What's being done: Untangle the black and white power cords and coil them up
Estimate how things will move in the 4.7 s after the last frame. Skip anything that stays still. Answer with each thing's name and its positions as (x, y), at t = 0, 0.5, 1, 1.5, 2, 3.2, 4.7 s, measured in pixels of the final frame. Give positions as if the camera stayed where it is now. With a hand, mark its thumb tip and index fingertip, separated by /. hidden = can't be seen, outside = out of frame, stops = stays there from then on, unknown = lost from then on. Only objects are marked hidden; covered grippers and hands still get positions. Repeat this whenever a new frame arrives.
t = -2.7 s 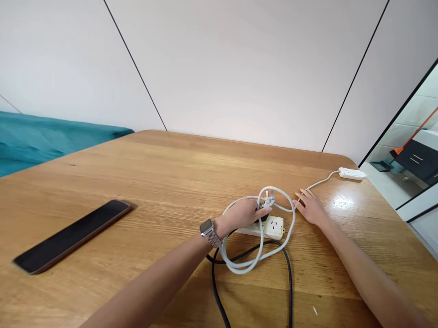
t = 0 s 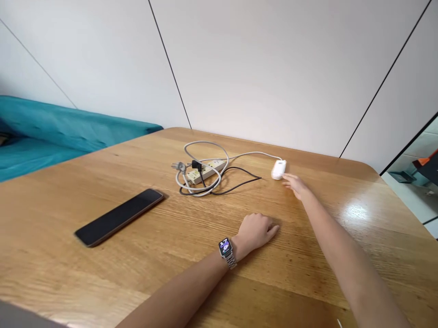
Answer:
cream power strip with black cord: (204, 171) (204, 171) (204, 171) (204, 171) (204, 171) (204, 171) (219, 175)
white power strip with grey-white cord: (212, 160) (214, 158) (214, 158) (214, 158) (214, 158) (214, 158) (235, 173)
left hand: (277, 227)/(268, 233) (278, 225)/(268, 232) (277, 223)/(267, 231) (277, 222)/(266, 230) (277, 222)/(266, 231) (269, 211)/(259, 222) (218, 179)/(196, 170)
right hand: (284, 176)/(282, 176) (300, 219)/(311, 234) (300, 219)/(313, 232) (298, 221)/(312, 232) (298, 221)/(311, 233) (337, 210)/(336, 220) (335, 211)/(332, 206)

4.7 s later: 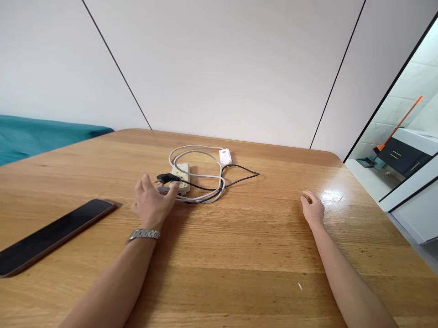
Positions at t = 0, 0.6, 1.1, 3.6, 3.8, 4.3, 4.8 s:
cream power strip with black cord: (182, 177) (181, 175) (206, 190) (234, 194) stops
white power strip with grey-white cord: (201, 173) (203, 174) (225, 178) (192, 170) (193, 169) (187, 169) (186, 169)
left hand: (179, 181)/(151, 173) (214, 203)/(213, 192) (245, 213)/(245, 215) (254, 222)/(259, 208) (261, 224)/(267, 221) (191, 187)/(193, 180) (281, 211)/(283, 229)
right hand: (303, 197)/(301, 193) (303, 197)/(300, 195) (286, 198)/(287, 210) (422, 172)/(424, 176) (409, 166)/(408, 168) (367, 168)/(365, 169) (359, 171)/(349, 184)

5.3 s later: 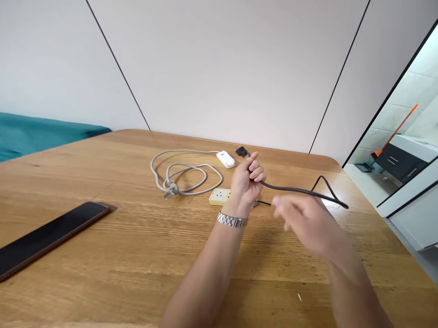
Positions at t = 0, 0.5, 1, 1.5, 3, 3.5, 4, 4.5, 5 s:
cream power strip with black cord: (224, 197) (234, 199) (237, 207) (236, 202) (274, 207) (285, 207) (272, 205) (308, 223) (308, 214)
left hand: (255, 157)/(254, 154) (217, 146)/(216, 142) (244, 150)/(246, 154) (294, 159)/(286, 182) (277, 148)/(258, 172) (306, 166)/(287, 189) (230, 149)/(239, 177) (257, 166)/(260, 184) (273, 178)/(270, 193)
right hand: (274, 206)/(272, 229) (270, 209)/(276, 217) (325, 161)/(325, 174) (289, 176)/(287, 188) (305, 167)/(289, 166) (309, 174)/(294, 174) (268, 224)/(266, 204) (299, 218)/(293, 213) (304, 211)/(298, 205)

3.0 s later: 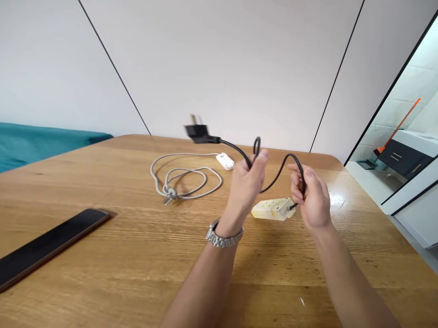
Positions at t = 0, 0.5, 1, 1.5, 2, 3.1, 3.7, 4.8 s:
cream power strip with black cord: (272, 210) (284, 210) (271, 207) (310, 224) (309, 215) (272, 235) (288, 244) (293, 228)
left hand: (273, 148)/(255, 174) (304, 166)/(286, 191) (226, 152)/(236, 180) (256, 167)/(259, 185) (273, 178)/(270, 194) (263, 226)/(270, 212) (268, 270)/(271, 221) (271, 288)/(280, 232)
right hand: (304, 167)/(287, 167) (307, 175)/(293, 175) (268, 227)/(266, 206) (300, 219)/(294, 214) (305, 212)/(299, 206) (258, 221)/(267, 208) (298, 252)/(288, 233) (267, 267)/(274, 239)

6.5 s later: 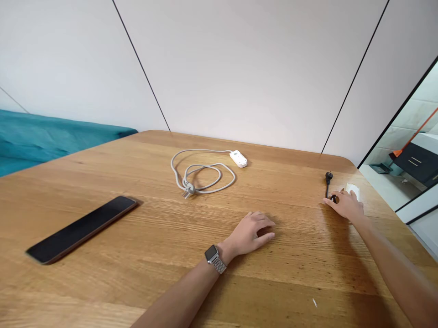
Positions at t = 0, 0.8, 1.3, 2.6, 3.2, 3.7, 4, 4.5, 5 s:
cream power strip with black cord: (350, 193) (362, 192) (356, 193) (365, 197) stops
white power strip with grey-white cord: (204, 171) (204, 171) (204, 171) (266, 177) (259, 196) (243, 186) (279, 175) (278, 175) (252, 171)
left hand: (275, 235)/(276, 229) (274, 232)/(276, 228) (220, 187)/(211, 178) (204, 134)/(227, 135) (189, 129)/(207, 158) (160, 145)/(181, 187) (296, 174)/(280, 187) (300, 173)/(286, 183) (260, 147)/(255, 161)
right hand: (325, 197)/(331, 196) (343, 195)/(341, 192) (348, 192)/(355, 184) (305, 170)/(305, 190) (284, 186)/(294, 197) (302, 170)/(303, 179) (333, 155)/(295, 157) (332, 178)/(285, 157) (259, 211)/(259, 207)

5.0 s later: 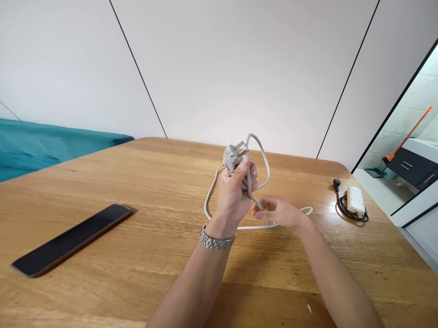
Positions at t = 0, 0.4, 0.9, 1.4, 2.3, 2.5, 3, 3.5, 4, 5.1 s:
white power strip with grey-white cord: (248, 178) (228, 178) (253, 186) (253, 174) (212, 178) (261, 174) (256, 173) (230, 178) (214, 163) (277, 181)
left hand: (252, 156)/(249, 169) (184, 139)/(199, 150) (267, 168)/(247, 175) (276, 165)/(269, 179) (156, 163)/(156, 201) (277, 175)/(260, 188) (279, 171)/(263, 184) (190, 140)/(196, 160) (223, 169)/(225, 181) (298, 194)/(293, 190)
right hand: (253, 217)/(254, 214) (267, 219)/(278, 219) (301, 174)/(303, 181) (260, 200)/(263, 191) (282, 192)/(292, 201) (304, 175)/(303, 183) (254, 205)/(264, 200) (235, 236)/(244, 240) (284, 193)/(290, 199) (298, 176)/(287, 182)

